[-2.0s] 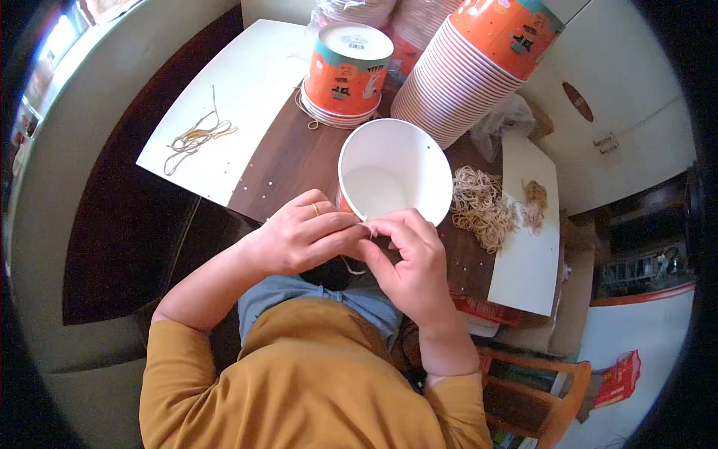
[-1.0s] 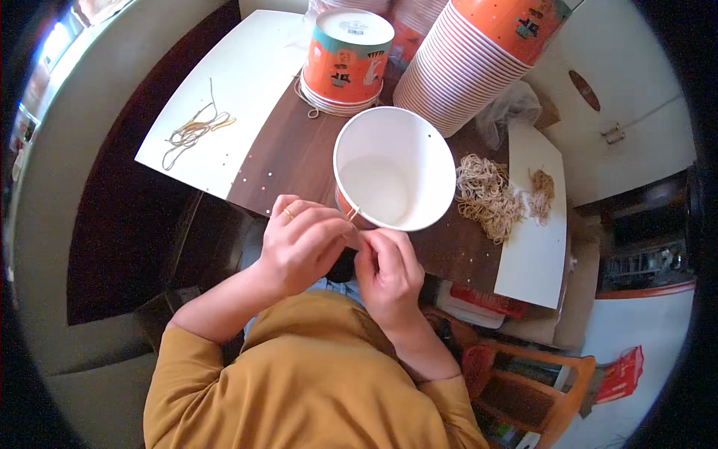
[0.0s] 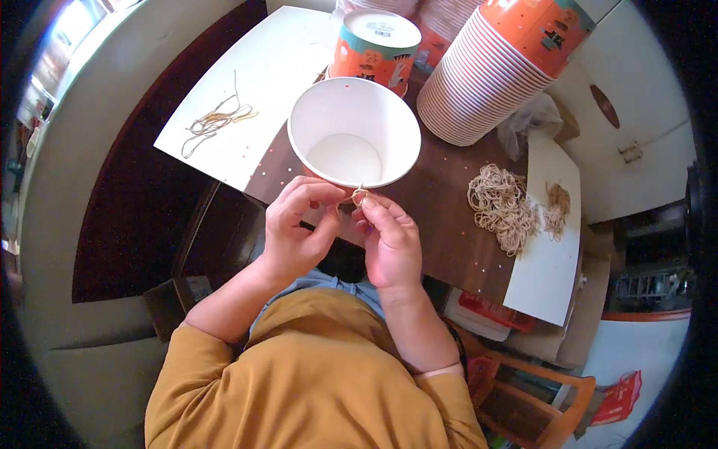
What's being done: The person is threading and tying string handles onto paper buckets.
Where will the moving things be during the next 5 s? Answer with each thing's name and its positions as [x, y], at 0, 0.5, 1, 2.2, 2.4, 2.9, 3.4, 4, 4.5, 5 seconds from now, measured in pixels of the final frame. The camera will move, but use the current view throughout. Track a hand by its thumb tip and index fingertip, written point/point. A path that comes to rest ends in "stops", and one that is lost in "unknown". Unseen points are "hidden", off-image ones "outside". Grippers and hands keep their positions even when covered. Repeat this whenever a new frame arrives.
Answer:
left hand: [332, 206]/[337, 194] [348, 204]/[344, 194] [346, 211]/[355, 197] [346, 209]/[348, 201] [350, 205]/[345, 199] [349, 211]/[346, 206] [333, 209]/[327, 201] [346, 199]/[341, 193] [341, 195]/[340, 197] [335, 199]/[335, 203]
right hand: [369, 200]/[358, 193] [370, 207]/[359, 197] [376, 204]/[366, 192] [367, 198]/[357, 190] [366, 202]/[354, 190] [364, 196]/[349, 188] [368, 191]/[352, 193] [368, 189]/[356, 187] [372, 197]/[379, 191] [364, 203]/[368, 198]

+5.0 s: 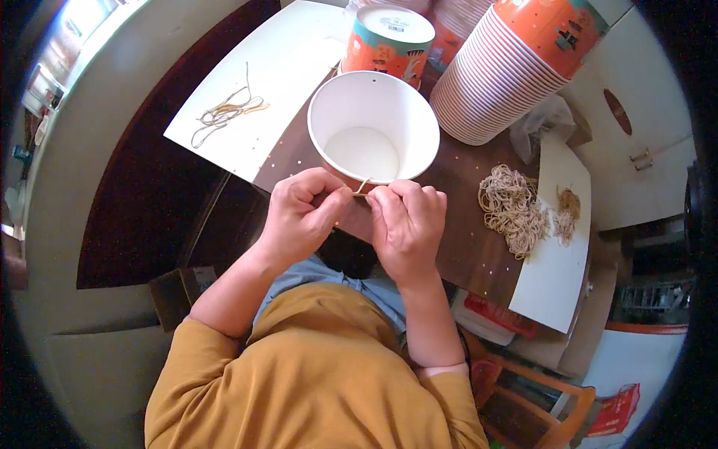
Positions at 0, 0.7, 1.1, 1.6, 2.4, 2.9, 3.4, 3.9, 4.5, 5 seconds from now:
orange paper bucket with white inside: [374, 132] [379, 142] [428, 176] [435, 181] [432, 172] [435, 171] [436, 191] [437, 202] stops
beige string handle: [358, 193] [367, 239] [355, 202] [468, 143] [411, 172] [432, 179] [429, 215] [404, 167] [402, 167] [399, 164]
left hand: [344, 193]/[343, 197] [347, 273]/[351, 276] [285, 205]/[281, 208] [386, 149]/[379, 170] [403, 175]/[400, 193] [426, 169]/[408, 179] [388, 149]/[399, 128] [381, 154]/[395, 150] [385, 161]/[393, 157] [385, 160]/[393, 154]
right hand: [372, 199]/[377, 193] [381, 210]/[379, 202] [471, 244]/[470, 211] [491, 142]/[479, 158] [424, 171]/[419, 164] [422, 170]/[417, 140] [419, 140]/[418, 149] [405, 161]/[402, 174] stops

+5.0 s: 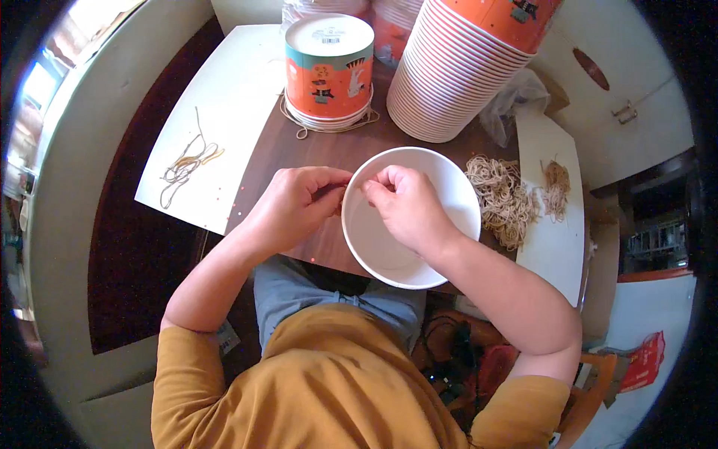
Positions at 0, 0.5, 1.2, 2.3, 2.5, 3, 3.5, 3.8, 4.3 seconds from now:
orange paper bucket with white inside: [409, 218] [413, 223] [395, 248] [411, 224] stops
beige string handle: [361, 189] [458, 237] [362, 257] [360, 207] stops
left hand: [342, 192]/[352, 181] [342, 212]/[351, 200] [349, 249]/[352, 267] [332, 214]/[336, 203] [335, 212]/[339, 200] [340, 214]/[345, 201] stops
right hand: [364, 183]/[366, 194] [359, 198]/[362, 206] [366, 261]/[374, 257] [364, 206]/[364, 213] [368, 208]/[366, 215] [361, 204]/[361, 211] stops

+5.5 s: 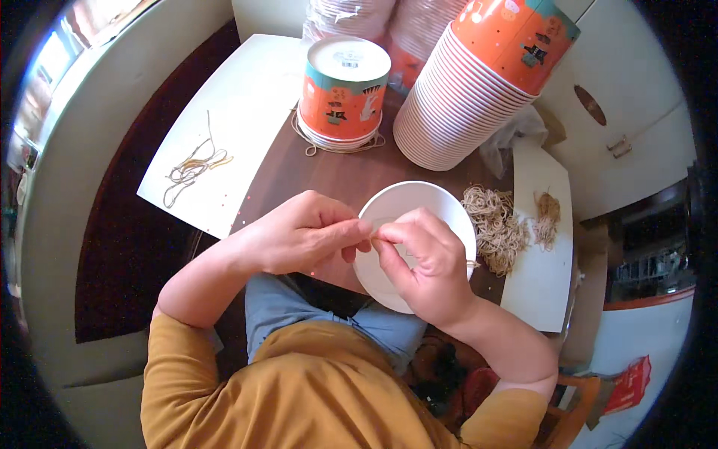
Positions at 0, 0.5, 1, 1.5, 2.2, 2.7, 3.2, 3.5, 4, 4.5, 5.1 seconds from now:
orange paper bucket with white inside: [413, 245] [416, 246] [412, 247] [412, 247] [397, 206] [373, 212] [370, 219] [369, 215] [359, 212] [283, 200] [281, 199]
beige string handle: [375, 238] [407, 244] [396, 234] [355, 228] [399, 219] [373, 262] [364, 228] [345, 236] [326, 261] [275, 223] [284, 216]
left hand: [366, 230]/[361, 246] [353, 259]/[358, 247] [333, 231]/[343, 218] [341, 232]/[349, 222] [327, 258]/[325, 255] [344, 238]/[351, 244] [330, 253]/[342, 255] [329, 266]/[336, 262] [320, 275]/[319, 270] [299, 272]/[299, 266] [298, 272]/[292, 267]
right hand: [383, 243]/[382, 235] [376, 242]/[375, 240] [368, 231]/[367, 238] [363, 226]/[364, 233] [369, 296]/[377, 235] [380, 272]/[363, 249] [374, 260]/[376, 244] [353, 273]/[355, 267] [340, 282]/[341, 267] [315, 268]/[303, 259] [323, 267]/[315, 252]

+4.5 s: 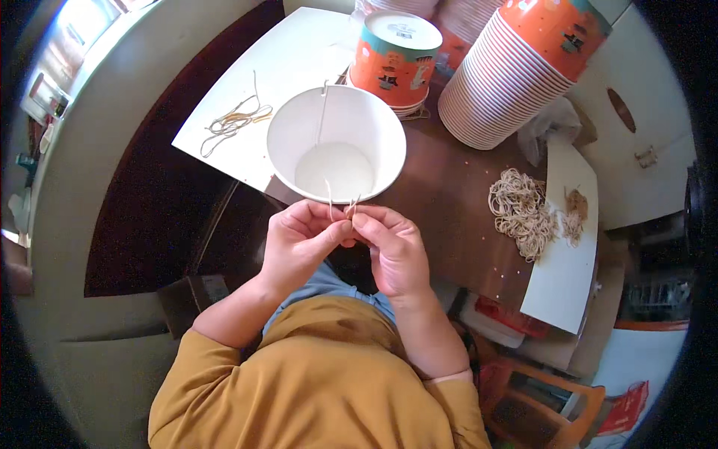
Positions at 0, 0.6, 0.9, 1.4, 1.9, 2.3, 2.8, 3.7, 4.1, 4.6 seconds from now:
beige string handle: [325, 168] [337, 161] [336, 168] [334, 165] [333, 165] [334, 166] [336, 164] [341, 164] [346, 158] [346, 165]
left hand: [343, 221]/[343, 216] [342, 221]/[336, 215] [341, 222]/[339, 218] [335, 217]/[331, 211] [333, 214]/[331, 210] [335, 219]/[330, 209] [336, 222]/[326, 212] [337, 224]/[333, 218] [340, 221]/[356, 199] [341, 226]/[350, 211]
right hand: [361, 217]/[349, 208] [371, 215]/[366, 197] [355, 226]/[353, 217] [348, 213]/[335, 211] [357, 208]/[346, 205] [360, 207]/[347, 205] [357, 210]/[345, 208] [358, 206]/[345, 201] [370, 206]/[356, 205] [368, 204]/[358, 203]

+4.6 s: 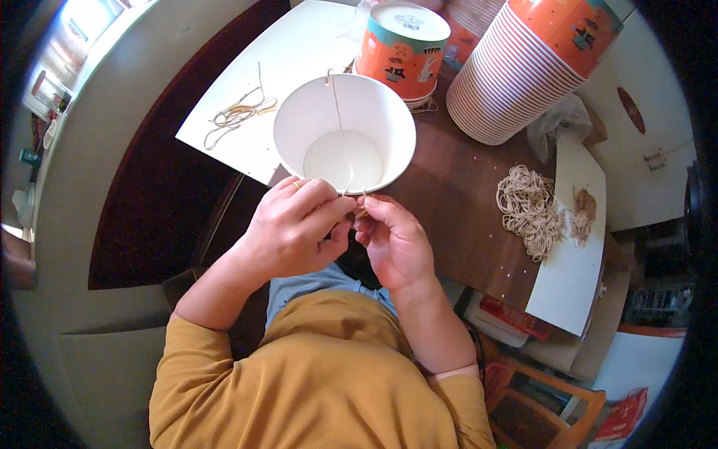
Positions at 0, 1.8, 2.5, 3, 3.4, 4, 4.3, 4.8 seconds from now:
beige string handle: [349, 159] [333, 161] [327, 160] [326, 158] [325, 157] [322, 156] [324, 155] [339, 154]
left hand: [343, 221]/[352, 207] [361, 207]/[358, 212] [355, 201]/[355, 207] [357, 200]/[359, 200] [353, 198]/[354, 206] [348, 196]/[349, 206] [350, 200]/[347, 205] [342, 221]/[336, 218]
right hand: [371, 200]/[361, 198] [385, 187]/[376, 192] [392, 197]/[401, 179] [374, 208]/[372, 198] [381, 204]/[381, 192] [367, 204]/[372, 199] [377, 196]/[380, 189] [349, 213]/[352, 202]

